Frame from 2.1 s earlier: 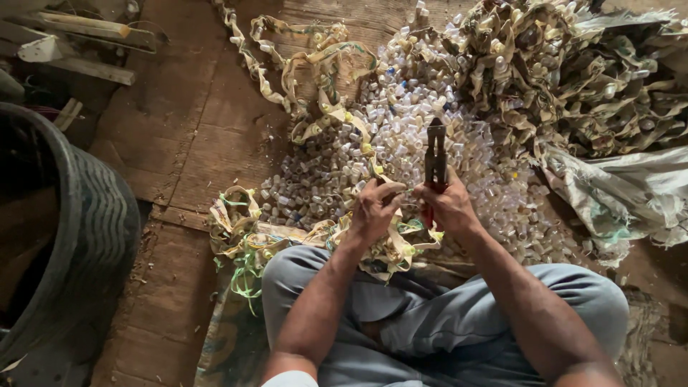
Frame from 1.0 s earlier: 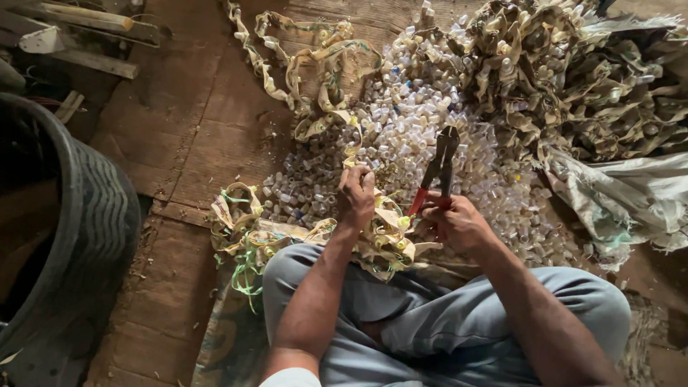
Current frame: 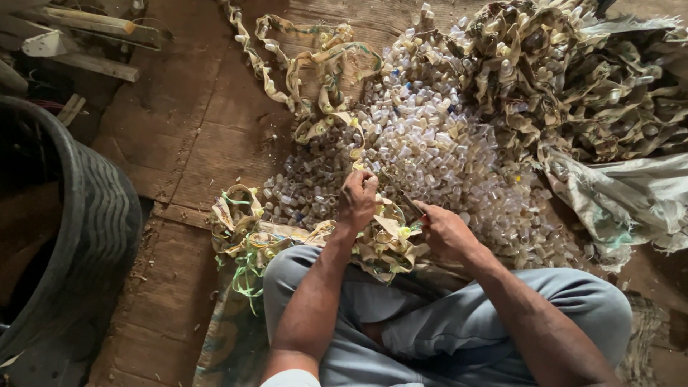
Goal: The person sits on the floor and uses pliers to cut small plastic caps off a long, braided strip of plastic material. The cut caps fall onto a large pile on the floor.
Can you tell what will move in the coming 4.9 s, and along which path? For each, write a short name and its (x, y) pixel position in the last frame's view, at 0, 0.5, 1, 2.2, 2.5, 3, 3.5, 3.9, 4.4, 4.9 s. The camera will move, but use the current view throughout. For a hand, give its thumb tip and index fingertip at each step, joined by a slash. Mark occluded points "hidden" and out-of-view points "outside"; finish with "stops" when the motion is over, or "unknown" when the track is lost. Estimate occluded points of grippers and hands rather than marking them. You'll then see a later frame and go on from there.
red-handled pliers: (406, 202) (407, 202) (406, 203) (437, 172) (428, 170) (426, 171) (441, 164) (441, 175) (435, 188) (436, 184)
long braided plastic strip: (359, 166) (360, 165) (362, 166) (386, 184) (398, 192) (392, 180) (388, 174) (377, 173) (363, 168) (360, 164)
left hand: (373, 177)/(372, 179) (370, 177)/(371, 179) (371, 179)/(373, 181) (380, 208)/(384, 183) (392, 226)/(407, 208) (398, 192)/(392, 177) (403, 195)/(402, 170) (395, 184)/(392, 180) (383, 176)/(378, 171) (383, 176)/(378, 170)
right hand: (430, 229)/(413, 203) (431, 231)/(414, 201) (415, 223)/(416, 218) (416, 194)/(419, 185) (407, 193)/(418, 183) (409, 197)/(420, 185) (423, 189)/(433, 170) (429, 188)/(433, 185) (419, 208)/(418, 214) (439, 210)/(433, 202)

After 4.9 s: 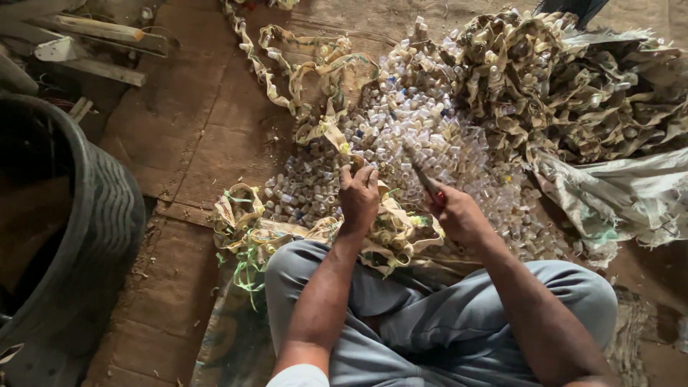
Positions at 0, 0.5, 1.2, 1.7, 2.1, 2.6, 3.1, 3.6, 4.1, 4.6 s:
red-handled pliers: (426, 181) (408, 195) (407, 193) (424, 186) (436, 169) (419, 164) (437, 165) (433, 171) (433, 174) (422, 184)
long braided plastic strip: (354, 161) (356, 161) (351, 161) (351, 164) (379, 174) (399, 187) (393, 181) (388, 174) (360, 168) (356, 164)
left hand: (376, 172)/(371, 167) (375, 171)/(372, 166) (369, 168)/(367, 165) (362, 168)/(353, 179) (386, 189)/(381, 179) (407, 217)/(408, 210) (399, 191)/(379, 173) (403, 194)/(400, 189) (377, 180)/(374, 175) (373, 175)/(369, 170)
right hand: (429, 204)/(424, 198) (426, 222)/(416, 193) (415, 216)/(412, 210) (424, 211)/(421, 210) (432, 189)/(424, 183) (415, 187)/(416, 178) (417, 184)/(425, 180) (417, 187)/(424, 184) (423, 194)/(424, 201) (428, 212)/(424, 206)

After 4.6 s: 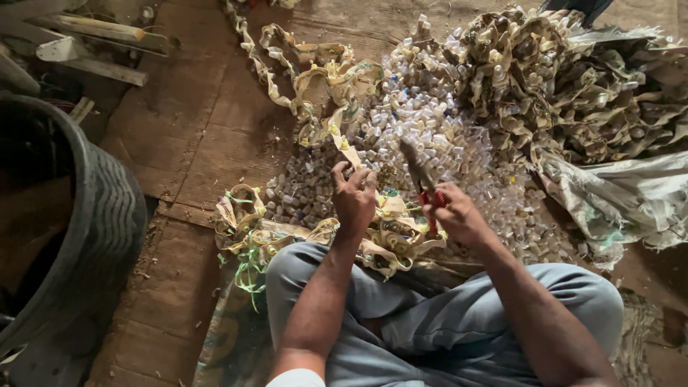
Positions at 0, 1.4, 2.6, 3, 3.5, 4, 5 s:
red-handled pliers: (423, 183) (405, 195) (435, 179) (440, 167) (439, 166) (446, 167) (425, 185)
long braided plastic strip: (356, 163) (359, 163) (343, 159) (402, 184) (414, 193) (387, 186) (356, 165)
left hand: (373, 174)/(368, 170) (373, 176)/(371, 171) (351, 165)/(351, 165) (398, 202)/(396, 190) (409, 212)/(406, 202) (392, 187)/(372, 166) (374, 176)/(373, 178)
right hand: (429, 212)/(425, 205) (419, 221)/(407, 210) (436, 190)/(433, 181) (425, 191)/(446, 161) (422, 184)/(429, 178) (424, 181)/(431, 175) (421, 215)/(414, 200)

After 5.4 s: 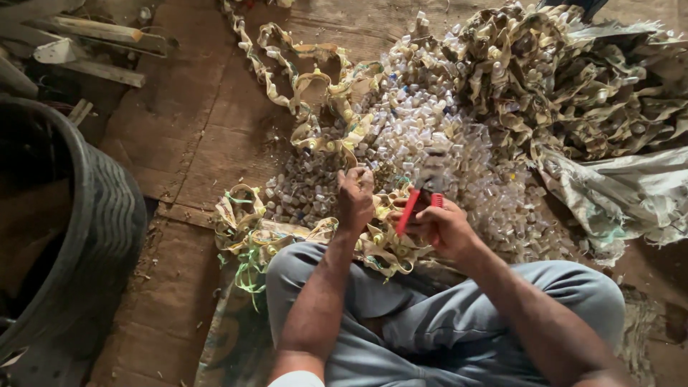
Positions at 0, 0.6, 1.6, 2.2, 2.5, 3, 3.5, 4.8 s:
red-handled pliers: (426, 193) (397, 204) (414, 205) (437, 181) (446, 164) (438, 158) (421, 170) (451, 161)
long braided plastic strip: (353, 163) (348, 162) (344, 162) (366, 168) (402, 188) (402, 189) (385, 182) (380, 177)
left hand: (368, 174)/(367, 173) (364, 173)/(363, 171) (356, 172)/(354, 173) (380, 189)/(372, 191) (400, 217)/(393, 217) (403, 205)/(391, 192) (401, 207)/(401, 192) (380, 183)/(381, 181)
right hand: (420, 210)/(408, 193) (415, 238)/(401, 228) (408, 216)/(406, 223) (436, 200)/(427, 193) (427, 184)/(424, 178) (419, 185)/(428, 170) (409, 196)/(418, 172) (445, 186)/(435, 179)

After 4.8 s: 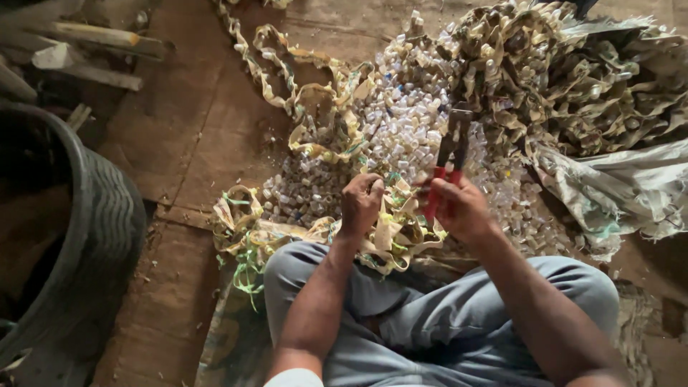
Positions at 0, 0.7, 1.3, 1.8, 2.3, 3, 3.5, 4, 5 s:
red-handled pliers: (449, 161) (422, 197) (410, 202) (405, 200) (424, 187) (410, 184) (469, 161) (476, 166) (417, 172)
long braided plastic strip: (378, 177) (367, 165) (369, 166) (370, 163) (361, 170) (377, 167) (417, 191) (309, 217) (279, 216)
left hand: (379, 184)/(379, 181) (372, 173)/(373, 169) (377, 175)/(371, 162) (375, 174)/(370, 160) (362, 168)/(358, 159) (382, 156)/(378, 149) (367, 260)/(352, 209) (234, 234)/(233, 222) (182, 226)/(175, 229)
right hand: (443, 186)/(433, 179) (434, 220)/(422, 207) (431, 228)/(413, 201) (423, 226)/(414, 225) (417, 202)/(422, 213) (407, 212)/(404, 208) (461, 169)/(448, 167) (473, 165)/(462, 165) (413, 193)/(408, 191)

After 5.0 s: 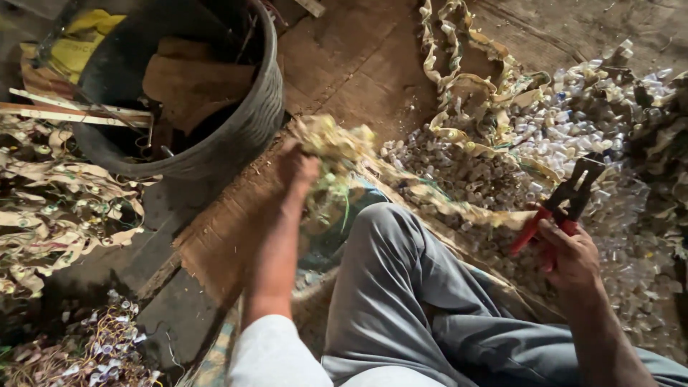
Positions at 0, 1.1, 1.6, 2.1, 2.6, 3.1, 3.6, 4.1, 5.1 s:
red-handled pliers: (563, 204) (524, 216) (493, 234) (573, 200) (598, 206) (577, 214) (605, 208) (602, 206) (598, 209)
long braided plastic strip: (398, 181) (490, 188) (483, 184) (527, 204) (537, 188) (551, 135) (528, 132) (537, 153) (531, 203)
left hand: (313, 151)/(307, 151) (495, 183)/(499, 189) (489, 171)/(504, 177) (519, 222)/(518, 230) (508, 179)/(502, 171) outside (501, 29)/(506, 17) (492, 117)/(488, 117) (526, 208)/(529, 211)
right hand: (547, 222)/(541, 218) (513, 245)/(500, 232) (499, 267)/(492, 234) (548, 209)/(546, 211) (557, 223)/(559, 226) (546, 233)/(557, 222) (570, 223)/(577, 224) (568, 220)/(571, 221) (560, 218)/(561, 217)

